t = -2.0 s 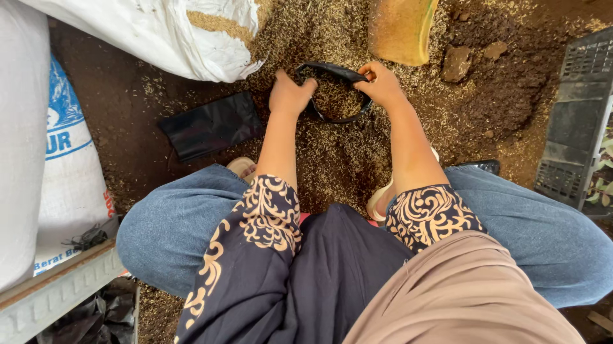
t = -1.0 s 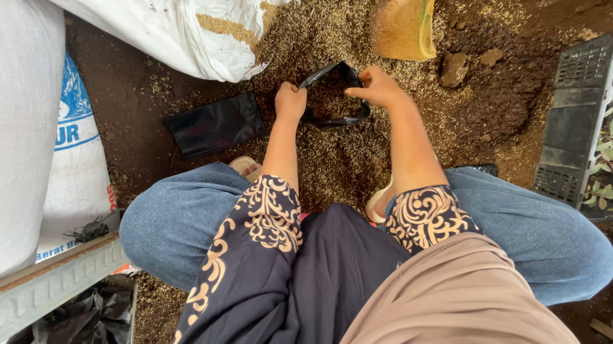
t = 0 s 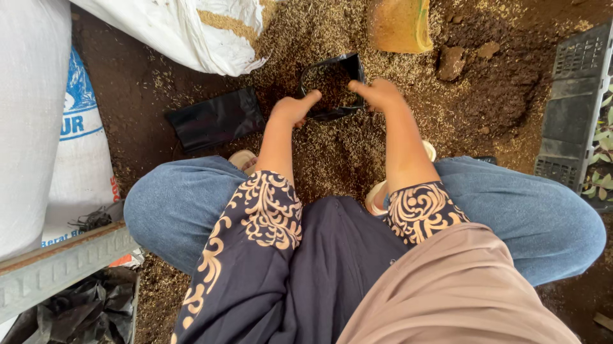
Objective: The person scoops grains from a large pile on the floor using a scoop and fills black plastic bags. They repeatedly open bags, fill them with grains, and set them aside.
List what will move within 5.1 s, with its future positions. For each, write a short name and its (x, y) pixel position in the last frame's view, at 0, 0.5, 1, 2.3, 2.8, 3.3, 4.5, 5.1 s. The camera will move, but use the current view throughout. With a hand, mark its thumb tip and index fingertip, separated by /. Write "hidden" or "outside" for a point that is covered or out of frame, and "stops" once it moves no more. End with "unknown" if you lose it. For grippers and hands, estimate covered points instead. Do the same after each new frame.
black plastic bag: (332, 87) (331, 102) (333, 100) (407, 89) (539, 219) (513, 241) hidden hidden
flat folded black plastic bags: (215, 118) (215, 118) (215, 118) (215, 118) (215, 118) (215, 118) (199, 102) (213, 92)
left hand: (309, 95)/(298, 111) (301, 94)/(298, 104) (306, 100)/(291, 103) (418, 82)/(405, 82) (548, 211)/(543, 206) (417, 114)/(414, 113) (262, 105)/(257, 105) (249, 90)/(245, 91)
right hand: (358, 84)/(369, 96) (349, 101)/(356, 110) (365, 90)/(370, 97) unknown

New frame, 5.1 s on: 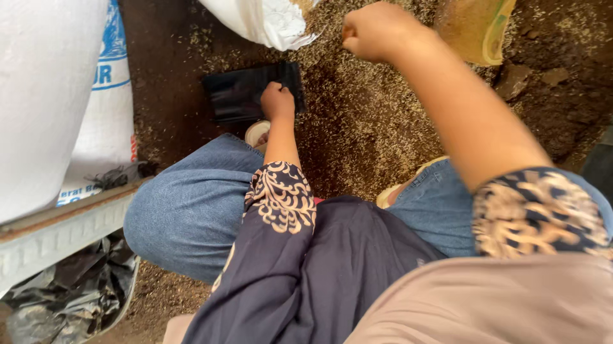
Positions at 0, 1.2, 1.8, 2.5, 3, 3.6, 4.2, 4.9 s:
black plastic bag: hidden hidden hidden hidden hidden hidden (348, 69) (393, 72)
flat folded black plastic bags: (251, 92) (340, 96) (341, 92) (351, 97) (360, 88) (385, 74) (337, 87) (323, 78)
left hand: (286, 87)/(280, 87) (348, 100)/(343, 96) (347, 95)/(341, 88) (342, 77)/(336, 72) (337, 77)/(334, 69) (369, 101)/(366, 81) (314, 66)/(319, 69) (287, 53)/(288, 59)
right hand: (349, 45)/(348, 40) (361, 80)/(340, 83) (353, 80)/(339, 82) (335, 82)/(340, 76) (355, 76)/(350, 71) (382, 57)/(374, 53) (353, 83)/(354, 60) (455, 36)/(445, 56)

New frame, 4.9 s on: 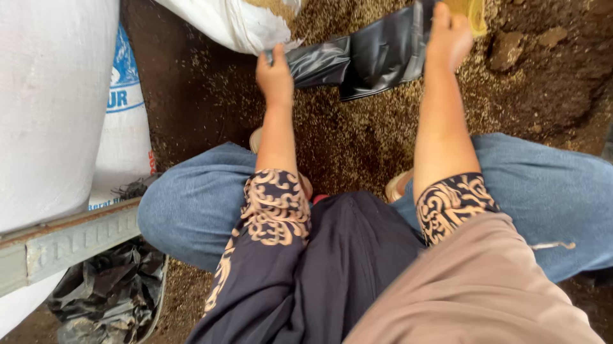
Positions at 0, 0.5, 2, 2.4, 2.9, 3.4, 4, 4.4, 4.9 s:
black plastic bag: (386, 53) (377, 40) (365, 23) (354, 35) (360, 36) (364, 42) (355, 72) (334, 78) (358, 74)
flat folded black plastic bags: (314, 63) (240, 30) (236, 110) stops
left hand: (280, 46)/(283, 53) (177, 26)/(175, 11) (348, 25)/(352, 23) (335, 34)/(335, 33) (349, 44)/(336, 38) (308, 61)/(309, 52) (331, 65)/(323, 56) (309, 66)/(311, 59) (322, 78)/(322, 63)
right hand: (442, 7)/(436, 29) outside/(386, 8) (361, 37)/(362, 45) (367, 38)/(368, 34) (365, 51)/(374, 37) (415, 55)/(420, 37) (374, 49)/(377, 41) (353, 73)/(361, 56) (396, 65)/(397, 62)

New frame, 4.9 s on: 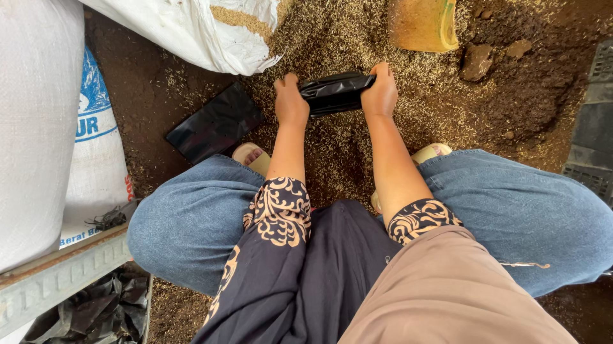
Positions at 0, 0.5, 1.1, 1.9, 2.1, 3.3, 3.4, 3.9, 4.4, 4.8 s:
black plastic bag: (336, 93) (343, 82) (340, 97) (337, 92) (341, 90) (356, 48) stops
yellow plastic scoop: (423, 24) (423, 24) (423, 24) (423, 24) (423, 24) (441, 7) (453, 3) (441, 8) (378, 4) (375, 6)
left hand: (300, 95)/(300, 81) (310, 93)/(305, 84) (309, 105)/(304, 96) (312, 105)/(304, 99) (303, 102)/(300, 95) (313, 49)/(287, 56) (310, 49)/(279, 56) (327, 23)/(293, 38) (362, 21)/(340, 21) (356, 63)/(349, 46)
right hand: (374, 80)/(374, 77) (338, 97)/(329, 98) (342, 122)/(343, 102) (343, 96)/(341, 93) (345, 111)/(351, 106) (473, 19)/(477, 23) (492, 14)/(499, 14) (463, 43)/(470, 27) (386, 29)/(392, 36) (397, 22)/(414, 18)

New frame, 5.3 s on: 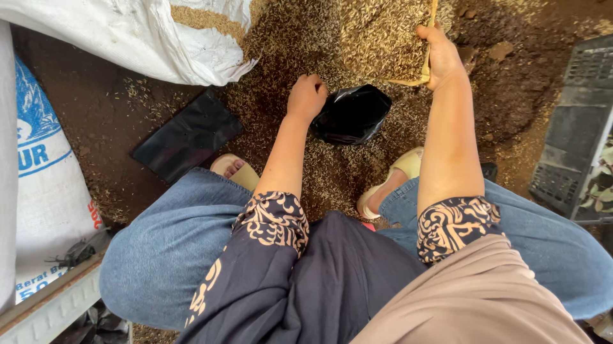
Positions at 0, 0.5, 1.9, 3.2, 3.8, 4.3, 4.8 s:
black plastic bag: (351, 115) (334, 71) (323, 94) (284, 51) (315, 62) (342, 70) (332, 73)
yellow plastic scoop: (388, 41) (390, 67) (404, 121) (360, 87) (362, 43) (434, 59) (415, 50)
left hand: (328, 93)/(323, 84) (324, 86)/(307, 70) (285, 79)/(286, 72) (253, 46)/(257, 31) (288, 47)/(298, 34) (289, 57)/(280, 55) (337, 85)/(335, 101)
right hand: (417, 31)/(435, 21) (416, 62)/(425, 54) (420, 128)/(437, 119) (357, 91)/(379, 95) (352, 52)/(352, 55) (437, 60)/(445, 59) (422, 57)/(430, 51)

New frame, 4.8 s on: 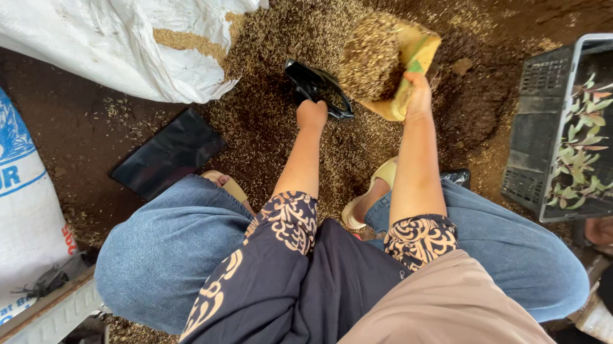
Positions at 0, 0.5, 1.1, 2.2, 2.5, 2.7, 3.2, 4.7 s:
black plastic bag: (319, 89) (301, 86) (316, 79) (326, 69) (326, 69) (329, 72) (323, 82) (327, 79)
yellow plastic scoop: (397, 69) (348, 70) (374, 47) (365, 31) (374, 37) (401, 37) (355, 64) (392, 60)
left hand: (324, 100)/(322, 116) (290, 102)/(293, 112) (297, 96)/(294, 103) (307, 14)/(297, 8) (313, 14)/(316, 16) (320, 44)/(310, 34) (313, 68)/(301, 58) (290, 79)/(286, 84)
right hand: (404, 75)/(412, 70) (362, 78)/(391, 44) (373, 51)/(412, 3) (371, 16)/(386, 3) (388, 22)/(385, 27) (413, 20)/(416, 24) (371, 64)/(400, 36) (367, 79)/(368, 85)

